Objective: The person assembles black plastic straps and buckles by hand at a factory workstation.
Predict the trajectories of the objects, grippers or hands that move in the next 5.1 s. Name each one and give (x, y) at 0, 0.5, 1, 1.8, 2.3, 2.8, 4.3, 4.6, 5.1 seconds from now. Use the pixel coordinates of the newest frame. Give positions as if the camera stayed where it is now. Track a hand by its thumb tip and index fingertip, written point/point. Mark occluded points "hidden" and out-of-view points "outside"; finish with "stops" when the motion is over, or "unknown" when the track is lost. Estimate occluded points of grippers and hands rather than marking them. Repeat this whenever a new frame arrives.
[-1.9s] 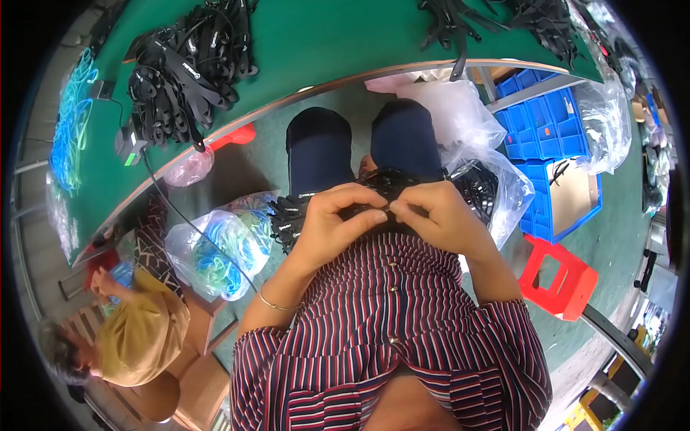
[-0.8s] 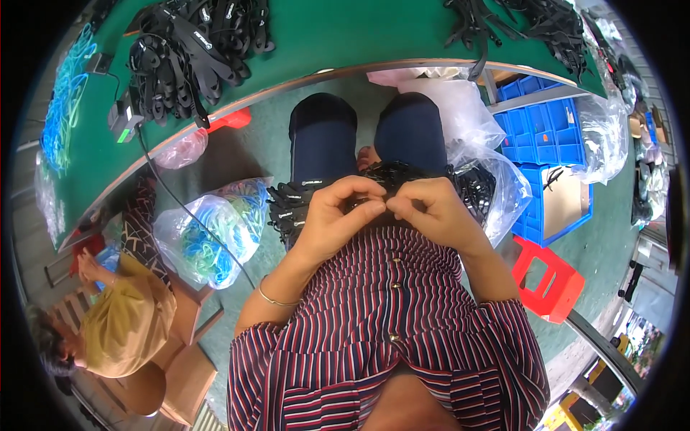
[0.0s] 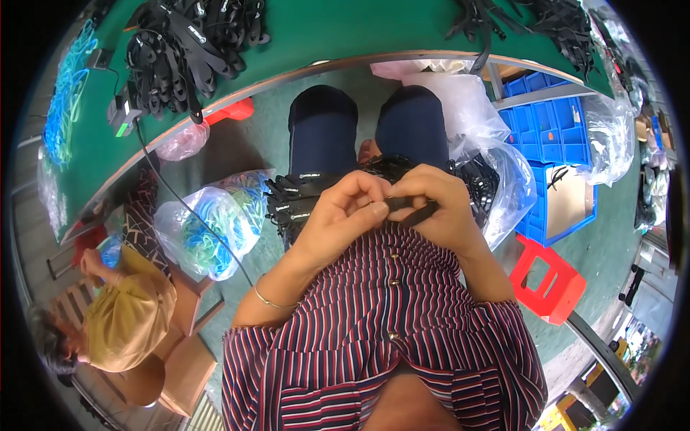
black strap assembly with buckle: (395, 204) (399, 202) (390, 210) (396, 208) (400, 203) (379, 187) (395, 189) (391, 197) (383, 191)
left hand: (384, 209)/(382, 199) (388, 211)/(386, 188) (397, 225)/(392, 219) (382, 210)/(386, 213) (380, 207)/(390, 213) (318, 156)/(339, 153) (384, 184)/(385, 191) (380, 198)/(384, 198) (366, 187)/(370, 190)
right hand: (398, 212)/(396, 192) (409, 200)/(414, 198) (394, 209)/(401, 216) (394, 219)/(395, 193) (398, 219)/(400, 190) (397, 194)/(399, 170) (408, 185)/(405, 191) (403, 207)/(406, 205) (391, 202)/(395, 182)

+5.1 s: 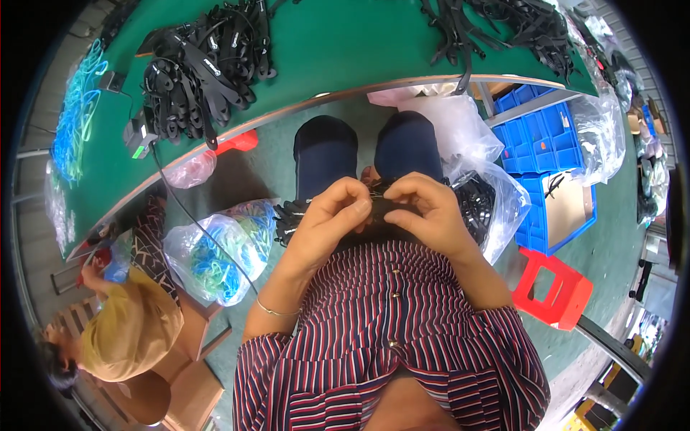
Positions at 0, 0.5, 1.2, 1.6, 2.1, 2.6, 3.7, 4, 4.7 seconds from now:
black strap assembly with buckle: (381, 206) (386, 208) (384, 238) (393, 256) (402, 277) (423, 274) (370, 222) (380, 214) hidden
narrow black strap: hidden hidden hidden hidden hidden hidden hidden (471, 60) (481, 20)
left hand: (365, 202)/(369, 205) (376, 207)/(372, 210) (369, 241)/(367, 237) (385, 252)/(378, 244) (413, 290)/(405, 277) (406, 267)/(407, 282) (303, 229)/(305, 214) (307, 213)/(303, 195) (266, 7)/(256, 9)
right hand: (389, 215)/(391, 197) (384, 220)/(386, 198) (386, 250)/(388, 225) (391, 259)/(399, 241) (412, 270)/(415, 279) (410, 291)/(427, 256) (432, 228)/(427, 210) (470, 108)/(470, 104) outside

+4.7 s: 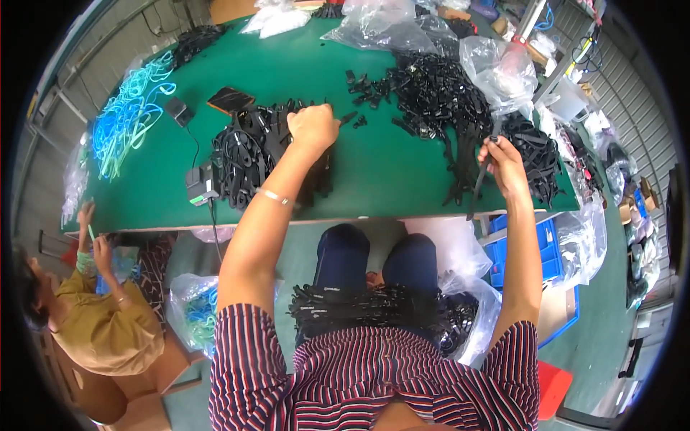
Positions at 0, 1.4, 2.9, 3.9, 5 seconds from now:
narrow black strap: (484, 167) (499, 162) (479, 251) (438, 246) (409, 251)
black strap with white logo: (327, 145) (475, 166) (464, 277) (454, 249) hidden
black plastic buckle: hidden hidden (397, 135) (424, 247) (382, 265)
clump of black buckles: (415, 113) (427, 114) (399, 143) stops
left hand: (333, 124)/(325, 121) (442, 123)/(441, 103) (397, 136)/(402, 123) (423, 255)/(429, 248) (359, 248)/(376, 260)
right hand: (488, 144)/(484, 145) (498, 166)/(491, 158) (483, 252)/(470, 245) (438, 249)/(438, 239) (396, 266)/(389, 256)

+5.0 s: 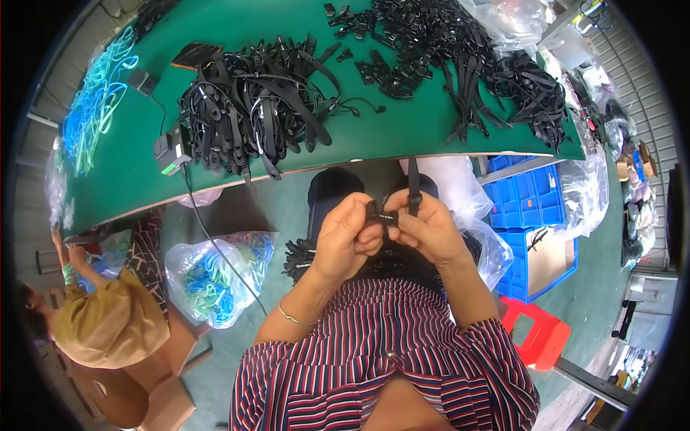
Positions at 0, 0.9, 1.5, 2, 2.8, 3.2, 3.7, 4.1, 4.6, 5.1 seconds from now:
narrow black strap: (413, 199) (407, 212) (409, 227) (411, 227) (382, 255) (399, 228) (417, 255) (410, 258) (408, 253) (422, 246)
black plastic buckle: (382, 217) (377, 221) (381, 231) (392, 232) (374, 235) (375, 237) (388, 264) (384, 248) (381, 241) (383, 235)
left hand: (354, 200)/(375, 212) (365, 217)/(372, 217) (368, 230)/(370, 229) (381, 229)/(384, 227) (366, 233)/(362, 228) (379, 245)/(373, 231) (378, 260)/(377, 271) (383, 250)/(385, 259) (373, 246)/(377, 256) (366, 231)/(377, 231)
right hand: (399, 217)/(390, 205) (387, 227)/(386, 209) (401, 232)/(400, 237) (385, 242)/(392, 225) (373, 240)/(373, 225) (382, 236)/(386, 247) (402, 263)/(409, 275) (384, 260)/(386, 243) (383, 250)/(383, 234) (391, 238)/(394, 225)

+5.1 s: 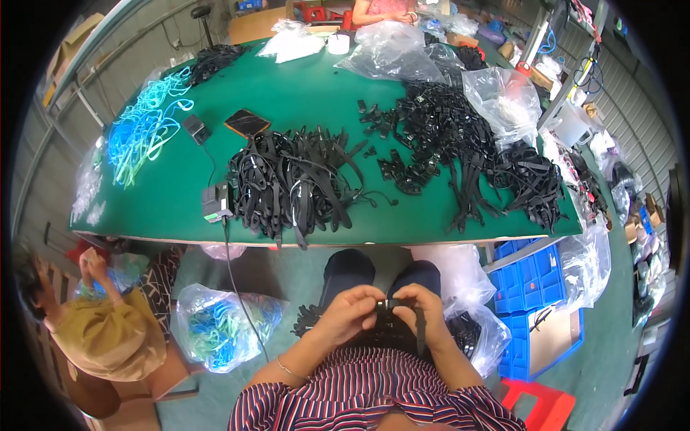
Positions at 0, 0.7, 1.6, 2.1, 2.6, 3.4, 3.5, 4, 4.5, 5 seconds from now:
narrow black strap: (417, 317) (370, 280) hidden hidden hidden hidden hidden hidden hidden hidden
black strap with white logo: hidden (392, 297) (397, 305) (392, 305) (387, 312) (389, 310) (388, 310) (381, 305) (392, 301) (395, 333)
black plastic buckle: (385, 305) (371, 275) (386, 296) (385, 303) (380, 309) (381, 309) (377, 308) (372, 305) (386, 298) (392, 330)
left hand: (371, 300)/(381, 301) (376, 284)/(377, 278) (371, 282)/(381, 302) (380, 296)/(383, 306) (370, 308)/(372, 309) (376, 306)/(377, 311) (376, 308)/(375, 311) (366, 304)/(364, 307) (380, 308)/(373, 303) (391, 331)/(386, 338)
right hand: (392, 309)/(395, 298) (378, 301)/(377, 291) (401, 297)/(395, 305) (395, 299)/(392, 305) (397, 309)/(399, 318) (383, 319)/(385, 304) (381, 317)/(383, 302) (374, 311)/(375, 298) (389, 304)/(393, 301) (397, 324)/(401, 337)

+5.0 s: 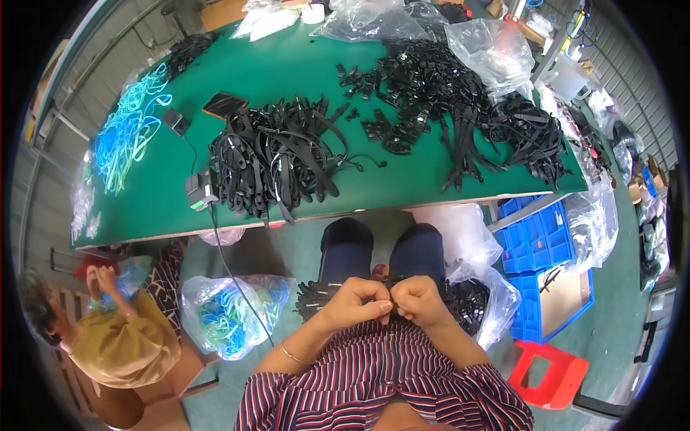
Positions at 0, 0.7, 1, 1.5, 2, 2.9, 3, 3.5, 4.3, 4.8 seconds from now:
black strap with white logo: (395, 305) (396, 285) (407, 273) (411, 297) (394, 301) hidden hidden hidden hidden hidden
black plastic buckle: (390, 302) (381, 287) (389, 275) (384, 296) (378, 299) hidden hidden hidden hidden hidden
narrow black strap: hidden hidden hidden hidden (457, 145) (483, 105) (480, 121) (407, 140) (501, 213) (461, 234)
black strap with white logo: hidden hidden hidden hidden hidden (341, 145) (336, 139) (388, 162) (462, 243) (446, 247)
black plastic buckle: hidden hidden hidden hidden hidden hidden hidden hidden (366, 124) (370, 151)
left hand: (389, 304)/(385, 311) (375, 288)/(378, 295) (376, 276)/(383, 280) (332, 305)/(339, 290) (320, 300)/(320, 285) (345, 130)/(339, 126) (341, 123)/(336, 116) (371, 169)/(373, 153) (369, 135)/(367, 128) (368, 157)/(359, 146)
right hand: (395, 295)/(401, 309) (385, 292)/(387, 275) (395, 284)/(397, 263) (432, 303)/(433, 288) (452, 147)/(454, 140) (488, 106)/(477, 100) (484, 114)/(473, 109) (408, 133)/(400, 135) (498, 204)/(488, 198) (447, 233)/(440, 235)

